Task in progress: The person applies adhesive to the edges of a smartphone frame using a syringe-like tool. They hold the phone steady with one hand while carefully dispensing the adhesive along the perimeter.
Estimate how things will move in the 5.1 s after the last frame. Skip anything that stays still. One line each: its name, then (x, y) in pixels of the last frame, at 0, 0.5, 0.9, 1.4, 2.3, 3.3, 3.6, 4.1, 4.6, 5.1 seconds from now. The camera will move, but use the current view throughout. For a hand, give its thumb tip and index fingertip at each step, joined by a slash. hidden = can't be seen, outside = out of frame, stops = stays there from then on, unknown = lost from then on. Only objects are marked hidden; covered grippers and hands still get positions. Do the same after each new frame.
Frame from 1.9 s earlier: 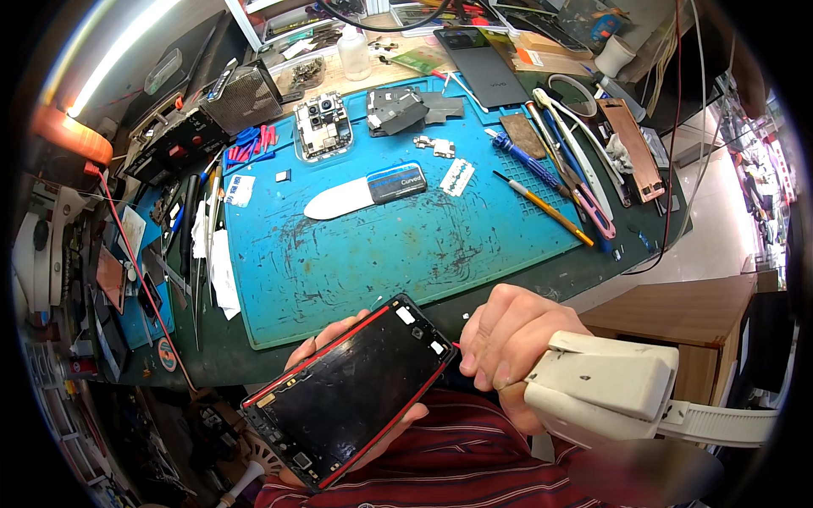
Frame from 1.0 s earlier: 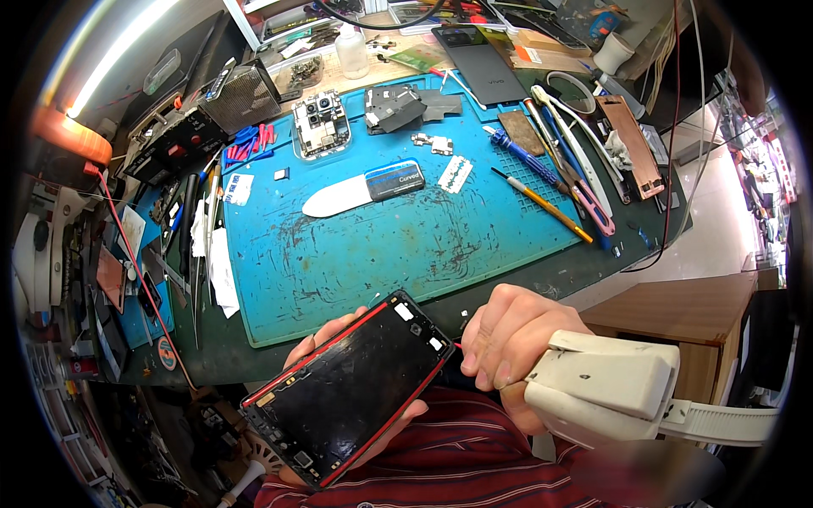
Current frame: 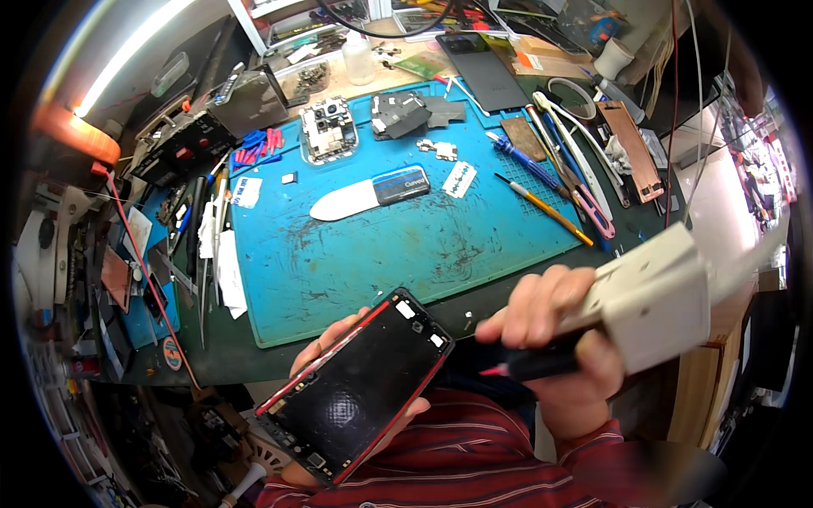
black smartphone frame with red edges: (358, 387) (350, 384) (415, 388) (388, 425) (394, 396) (394, 398) (397, 398) (404, 395) stops
cream adhesive gun with black syringe: (642, 309) (491, 350) (555, 349) (458, 356) (589, 320) (533, 345) (532, 342) (529, 343) (533, 345) (537, 345)
left hand: (433, 407)/(380, 322) (286, 360)/(341, 318) (341, 405)/(366, 371) (322, 424)/(446, 392) (315, 390)/(435, 356) (326, 386)/(446, 363) (330, 393)/(444, 356) (336, 397)/(456, 362) (349, 399)/(456, 353) (352, 404)/(455, 352)
right hand: (580, 351)/(546, 289) (464, 436)/(404, 368) (509, 435)/(460, 367) (478, 428)/(406, 390) (491, 356)/(493, 275) (414, 337)/(435, 322) (410, 331)/(430, 321) (415, 344)/(433, 322) (412, 338)/(434, 324) (409, 339)/(438, 329)

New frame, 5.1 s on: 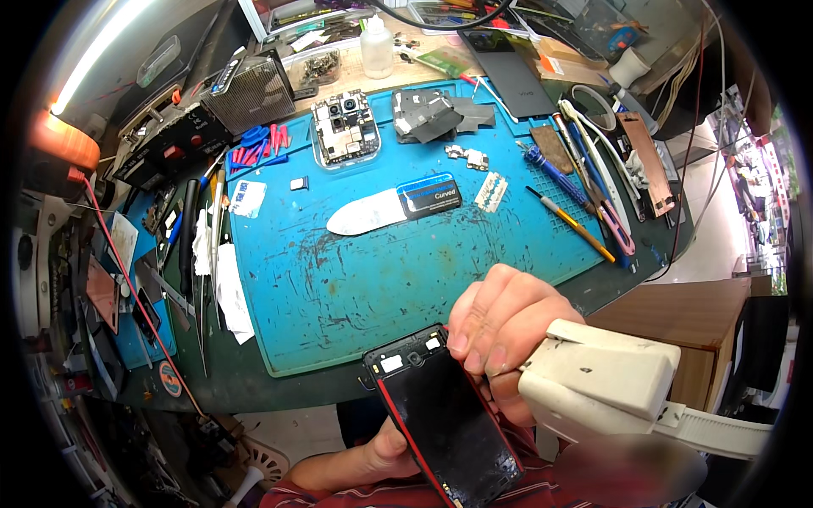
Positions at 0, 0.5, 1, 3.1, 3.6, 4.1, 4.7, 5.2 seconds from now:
cream adhesive gun with black syringe: (597, 382) (599, 377) (603, 376) (607, 383) (609, 387) (612, 391) (614, 397) (616, 401)
left hand: (390, 438)/(479, 368) (369, 441)/(477, 364) (402, 439)/(473, 365) stops
right hand: (469, 381)/(496, 367) (472, 374)/(501, 366) (471, 368)/(503, 363) (487, 376)/(510, 374) (487, 381)/(512, 377) (489, 388)/(515, 382) (490, 395)/(518, 391) (493, 399)/(523, 395)

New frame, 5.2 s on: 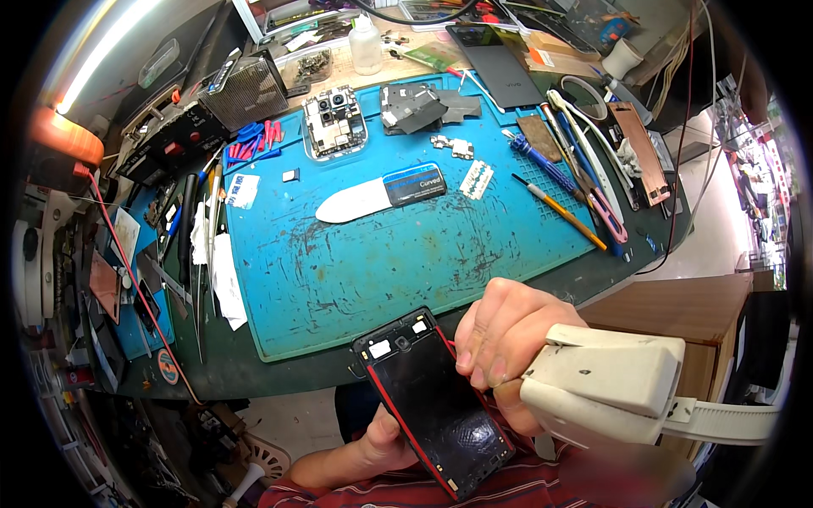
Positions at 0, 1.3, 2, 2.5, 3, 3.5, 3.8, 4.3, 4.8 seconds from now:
cream adhesive gun with black syringe: (600, 386) (604, 401) (608, 407) (611, 411) (613, 413) (616, 417) (619, 421) (623, 425) (628, 430)
left hand: (385, 419)/(456, 360) (386, 419)/(449, 366) (384, 418)/(454, 365) (390, 429)/(463, 355) (389, 426)/(457, 351) (391, 423)/(457, 349) (395, 423)/(457, 349) (398, 419)/(454, 344) (399, 420)/(454, 343)
right hand: (471, 381)/(501, 377) (470, 420)/(502, 391) (479, 424)/(509, 400) (488, 435)/(514, 405) (486, 430)/(518, 408) (498, 438)/(522, 412) (501, 445)/(525, 415) (498, 427)/(532, 421) (508, 442)/(540, 429)

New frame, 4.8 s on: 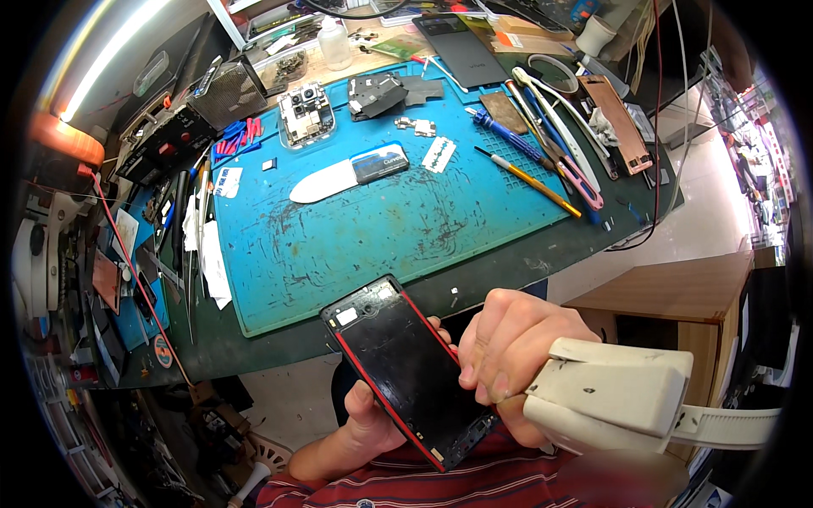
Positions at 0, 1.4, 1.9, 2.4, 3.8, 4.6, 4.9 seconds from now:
black smartphone frame with red edges: (408, 372) (407, 372) (403, 373) (325, 325) (322, 281) stops
cream adhesive gun with black syringe: (606, 398) (620, 420) (621, 421) (718, 334) (617, 259) (611, 262) (608, 264)
left hand: (364, 388)/(429, 318) (361, 387)/(425, 314) (348, 394)/(420, 314) (267, 373)/(318, 250) (258, 304)/(326, 222) (262, 309)/(327, 224) (266, 311)/(326, 224)
right hand: (469, 409)/(501, 393) (480, 426)/(518, 412) (482, 418)/(523, 414) (622, 333)/(681, 180) (466, 293)/(474, 259) (474, 301)/(468, 271) (469, 310)/(467, 274)

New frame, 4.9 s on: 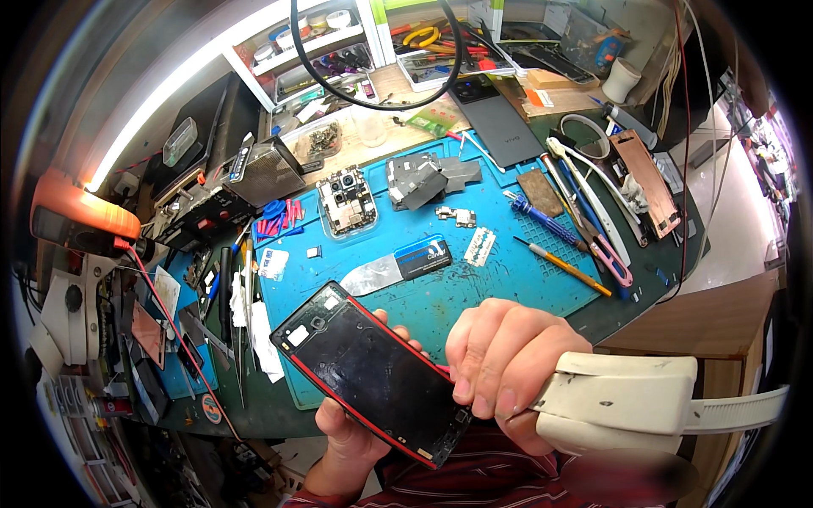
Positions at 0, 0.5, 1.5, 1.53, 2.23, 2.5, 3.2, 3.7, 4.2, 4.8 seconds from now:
right hand: (503, 440)/(504, 407) (496, 435)/(503, 408) (497, 430)/(502, 404) (498, 430)/(502, 404) (502, 437)/(508, 407) (503, 440)/(506, 405) (496, 418)/(512, 403) (494, 416)/(513, 408) (504, 421)/(515, 410) (505, 420)/(518, 412)

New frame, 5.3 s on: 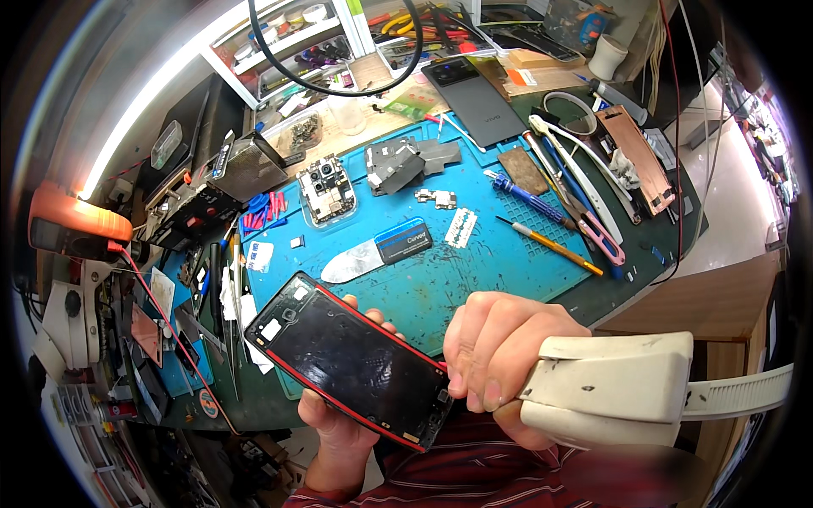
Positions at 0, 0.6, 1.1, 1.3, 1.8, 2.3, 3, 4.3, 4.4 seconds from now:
black smartphone frame with red edges: (351, 360) (350, 361) (350, 361) (350, 360) (350, 361) (352, 361) (354, 412) stops
cream adhesive gun with black syringe: (603, 391) (604, 394) (605, 395) (606, 395) (605, 395) (603, 391) (611, 372) (518, 358) (517, 358)
right hand: (483, 409)/(493, 398) (470, 402)/(496, 404) (470, 406)/(495, 405) (490, 407)/(497, 403) (519, 407)/(492, 403) (481, 398)/(494, 398) (521, 396)/(513, 320) (425, 373)/(434, 347) (425, 373)/(434, 347)

